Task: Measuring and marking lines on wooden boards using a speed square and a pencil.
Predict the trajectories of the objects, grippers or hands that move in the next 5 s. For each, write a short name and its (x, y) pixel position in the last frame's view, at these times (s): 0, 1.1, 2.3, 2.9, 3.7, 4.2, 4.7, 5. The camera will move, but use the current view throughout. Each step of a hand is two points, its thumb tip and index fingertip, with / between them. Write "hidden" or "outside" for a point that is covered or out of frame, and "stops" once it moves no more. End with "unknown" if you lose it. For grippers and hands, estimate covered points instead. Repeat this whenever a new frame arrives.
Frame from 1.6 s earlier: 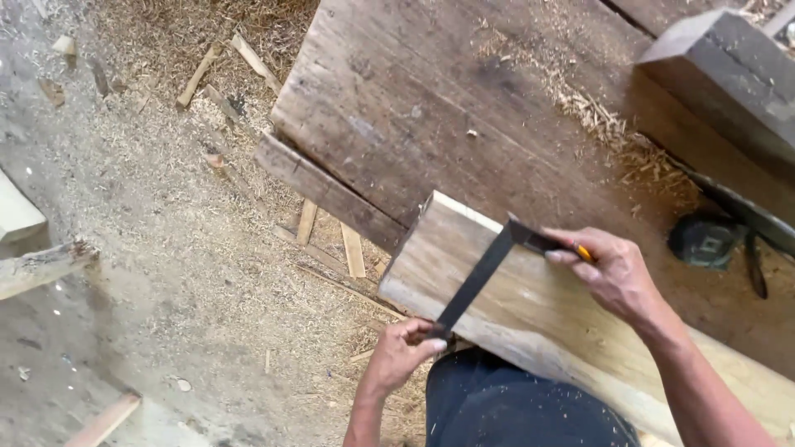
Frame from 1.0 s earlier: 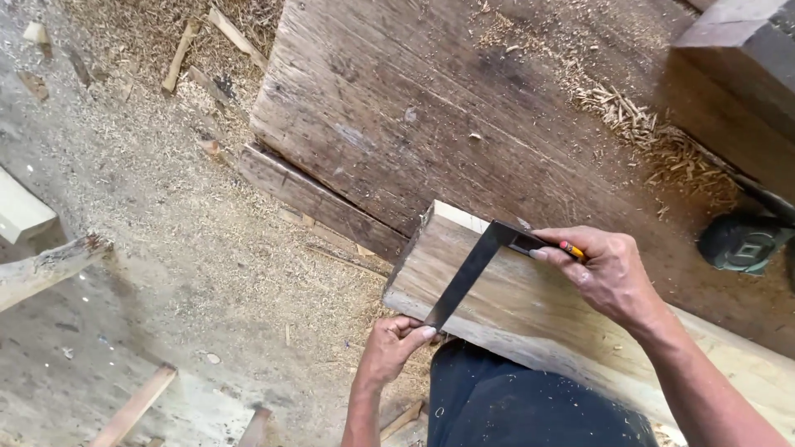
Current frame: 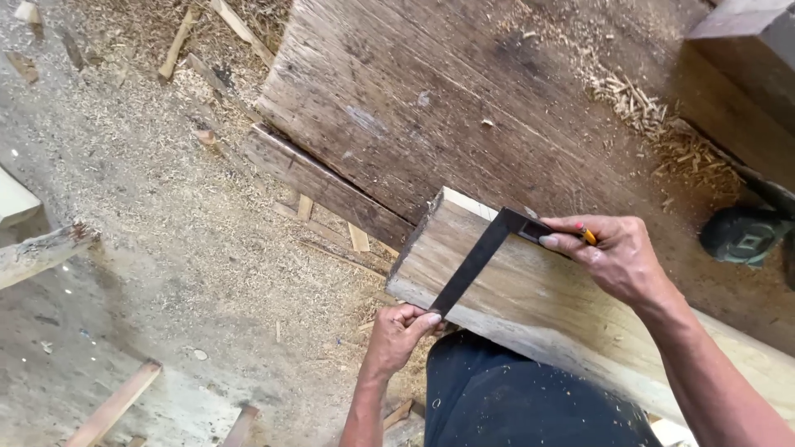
metal try square with black handle: (482, 253) (480, 250) (519, 311) outside (624, 353) (486, 368) (476, 353) (474, 355)
yellow pencil: (586, 235) (414, 301) (617, 277) outside outside (563, 330) (545, 334) (546, 335)
long pale wooden board: (584, 313) (584, 313) (584, 313) (647, 350) (623, 365) (594, 363) stops
left hand: (437, 320)/(438, 322) (428, 328)/(430, 322) (455, 381)/(453, 378) (412, 292)/(403, 277) (417, 323)/(402, 349) (465, 423)/(469, 388) (466, 398)/(471, 385) (454, 387)/(472, 395)
right hand: (548, 242)/(542, 222) (408, 321)/(416, 309) (614, 287)/(611, 267) outside (789, 399)/(770, 358) (564, 352)/(550, 325) (543, 352)/(529, 324) (545, 353)/(531, 326)

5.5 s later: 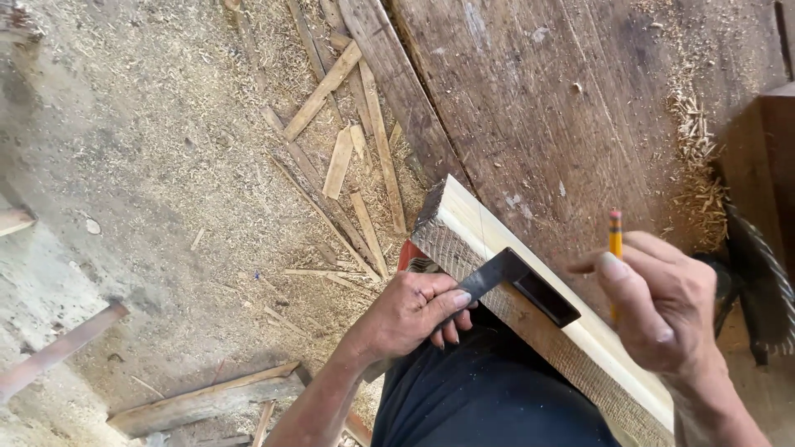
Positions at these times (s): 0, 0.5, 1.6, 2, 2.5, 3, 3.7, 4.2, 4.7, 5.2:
metal try square with black handle: (487, 277) (466, 295) (485, 282) (490, 280) (528, 344) (441, 275) (434, 274) (435, 265) (433, 259) (417, 255)
yellow pencil: (615, 255) (475, 254) (525, 234) (594, 205) (616, 326) (547, 243) (554, 249) (560, 250) (559, 252) (504, 251)
left hand: (462, 297)/(465, 316) (466, 296)/(474, 310) (472, 293)/(473, 314) (468, 301)/(469, 318) (514, 352)/(534, 330) (461, 305)/(453, 292) (472, 287)/(473, 280) (491, 280)/(488, 269) (488, 269)/(489, 266) (487, 267)/(487, 262)
right hand: (596, 259)/(576, 255) (457, 280)/(463, 269) (495, 247)/(501, 242) (571, 216)/(573, 211) (575, 349)/(570, 330) (513, 271)/(501, 260) (519, 273)/(513, 267) (519, 274)/(515, 260) (532, 253)/(515, 252) (465, 261)/(461, 244)

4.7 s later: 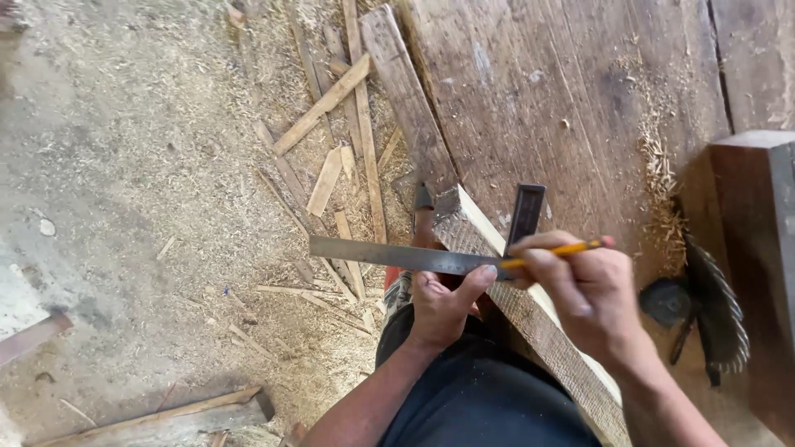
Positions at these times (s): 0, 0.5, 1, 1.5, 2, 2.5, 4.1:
metal try square with black handle: (437, 261) (421, 256) (422, 257) (421, 255) (422, 255) (424, 258) outside
yellow pencil: (559, 251) (509, 249) (534, 249) (510, 229) (508, 245) (530, 247) hidden
long pale wooden board: (550, 335) (550, 335) (550, 335) (550, 335) (550, 335) (550, 335) (565, 357)
left hand: (489, 271)/(489, 269) (487, 270)/(487, 265) (490, 269)/(490, 266) (489, 268)/(491, 264) (487, 268)/(486, 265) (482, 272)/(481, 266) (455, 181)/(466, 192)
right hand: (535, 251)/(519, 251) (473, 258)/(469, 243) (500, 262)/(496, 244) (489, 248)/(499, 236) (487, 254)/(493, 242) (493, 250)/(487, 230) outside

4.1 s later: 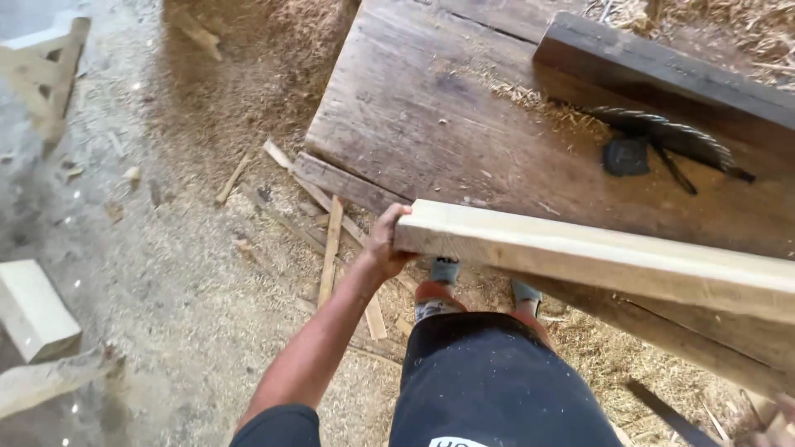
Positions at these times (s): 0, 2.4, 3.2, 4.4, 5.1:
metal try square with black handle: (673, 417) (547, 186) (437, 157) (430, 142) (428, 139)
yellow pencil: hidden (677, 233) (525, 186) (526, 194) (503, 126)
long pale wooden board: (609, 263) (529, 265) (518, 231) stops
left hand: (408, 205)/(427, 209) (427, 219)/(381, 177) (457, 215)/(463, 223) (451, 201)/(458, 205) (449, 191)/(447, 202)
right hand: outside/(760, 375) (615, 213)/(611, 219) (502, 218)/(499, 183) (499, 224)/(502, 187) (489, 151)/(481, 159)

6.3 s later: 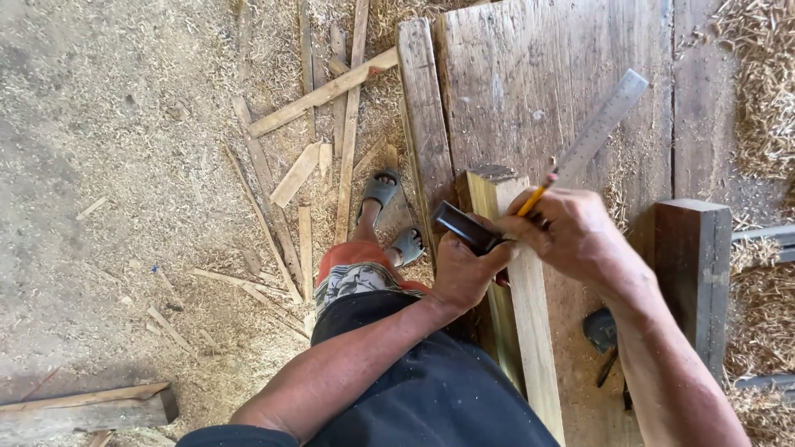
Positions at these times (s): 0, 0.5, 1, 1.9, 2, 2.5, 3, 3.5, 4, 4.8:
metal try square with black handle: (571, 161) (574, 159) (539, 200) outside outside outside outside outside outside outside
yellow pencil: (532, 201) (530, 208) (631, 149) outside outside outside outside outside outside outside
long pale wooden board: (519, 329) (519, 329) (519, 329) (519, 329) outside (498, 309) (513, 395) stops
left hand: (514, 244)/(500, 238) (514, 243)/(498, 240) (514, 241)/(502, 246) outside (506, 436)/(577, 422) (472, 245)/(519, 226) outside outside outside outside
right hand: (507, 221)/(508, 214) (513, 213)/(514, 206) (584, 150)/(592, 145) outside outside outside outside outside outside outside

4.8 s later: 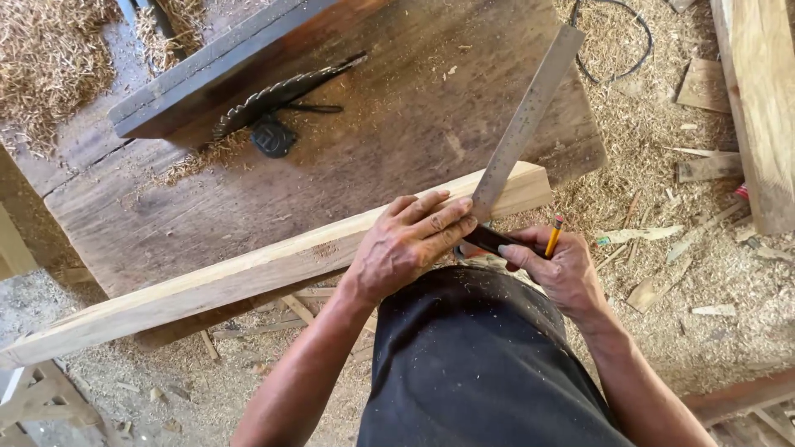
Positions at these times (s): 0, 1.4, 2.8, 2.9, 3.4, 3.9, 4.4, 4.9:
metal try square with black handle: (512, 147) (505, 148) (503, 143) (499, 147) (504, 144) (510, 146) (773, 301) (692, 284)
yellow pencil: (553, 240) (545, 215) (556, 161) (558, 175) (531, 207) (513, 233) (775, 318) (683, 317)
long pale wooden board: (304, 258) (304, 258) (304, 258) (304, 258) (304, 258) (304, 258) (249, 262) (271, 232)
left hand: (451, 248)/(471, 219) (458, 252)/(468, 220) (451, 253)/(465, 220) (452, 256)/(465, 219) (447, 249)/(465, 217) (449, 265)/(458, 221) (341, 238)/(315, 192) (377, 156)/(360, 149)
right hand: (506, 250)/(503, 242) (523, 217)/(518, 217) (522, 163)/(522, 164) (522, 170)/(522, 171) (508, 203)/(504, 205) (511, 238)/(504, 237) (790, 303)/(735, 302) (695, 307)/(656, 299)

